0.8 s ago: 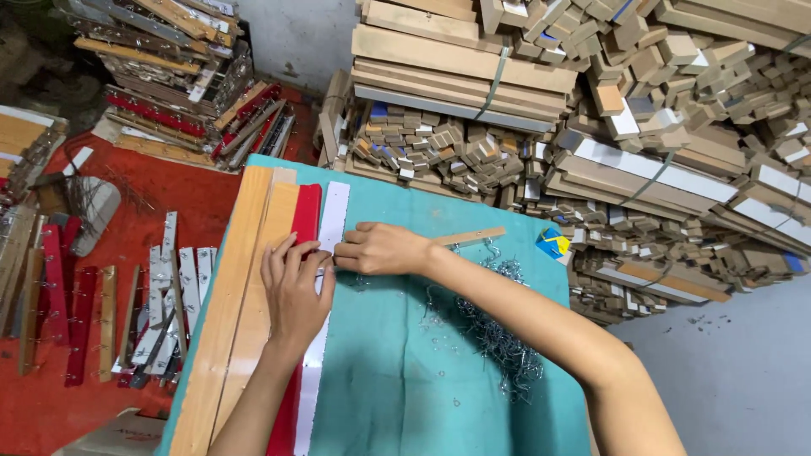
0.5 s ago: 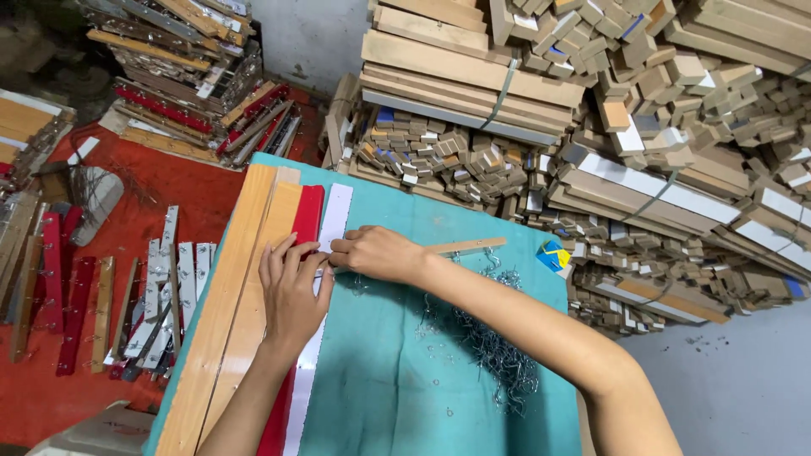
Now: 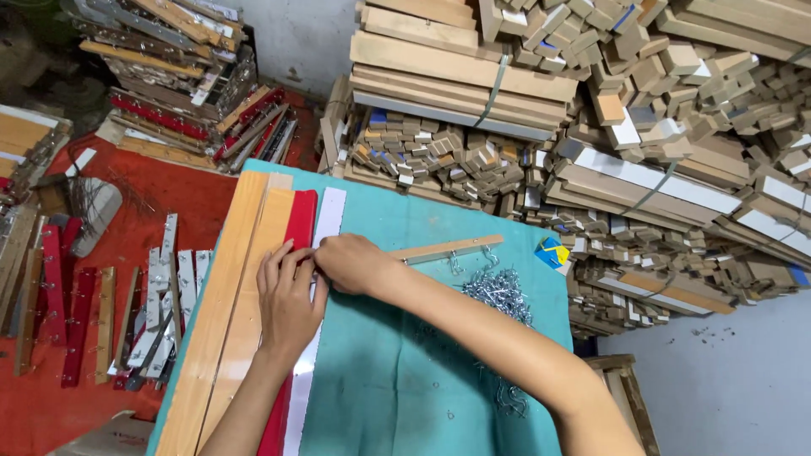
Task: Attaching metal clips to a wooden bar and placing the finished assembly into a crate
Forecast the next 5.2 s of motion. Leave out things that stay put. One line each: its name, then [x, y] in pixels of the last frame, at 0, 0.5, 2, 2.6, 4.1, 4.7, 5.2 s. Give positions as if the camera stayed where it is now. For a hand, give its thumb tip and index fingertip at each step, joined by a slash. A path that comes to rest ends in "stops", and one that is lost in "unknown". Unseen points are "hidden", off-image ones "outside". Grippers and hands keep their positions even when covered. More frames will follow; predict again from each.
right hand: [336, 276]/[331, 269] [338, 266]/[336, 267] [338, 262]/[337, 261] [335, 269]/[340, 272] [327, 259]/[337, 257] [329, 256]/[336, 262] [332, 263]/[326, 255]

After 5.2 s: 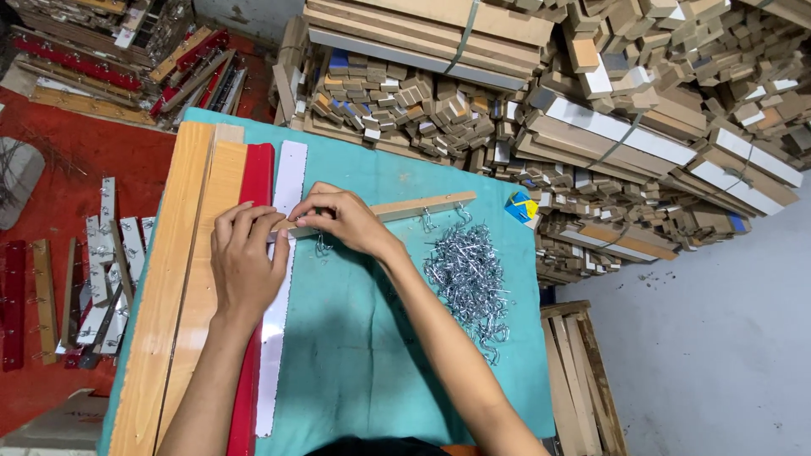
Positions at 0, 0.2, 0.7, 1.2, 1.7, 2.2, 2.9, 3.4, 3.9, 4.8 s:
wooden bar with metal hooks: [378, 213] [376, 212] [376, 213] [370, 213] [371, 215] [374, 214] [387, 220] [362, 223] [360, 225] [492, 242]
left hand: [283, 230]/[283, 221] [283, 230]/[284, 223] [283, 232]/[282, 226] [283, 231]/[282, 223] [282, 233]/[281, 225] [284, 234]/[283, 227] [296, 237]/[282, 228] [284, 227]/[272, 228] [273, 208]/[255, 222] [504, 269]/[505, 222]
right hand: [297, 224]/[290, 216] [296, 225]/[291, 216] [295, 226]/[296, 216] [291, 218]/[301, 220] [290, 220]/[299, 222] [294, 224]/[297, 225] [324, 216]/[324, 211] [404, 240]/[392, 204] [391, 232]/[392, 203] [508, 251]/[518, 229]

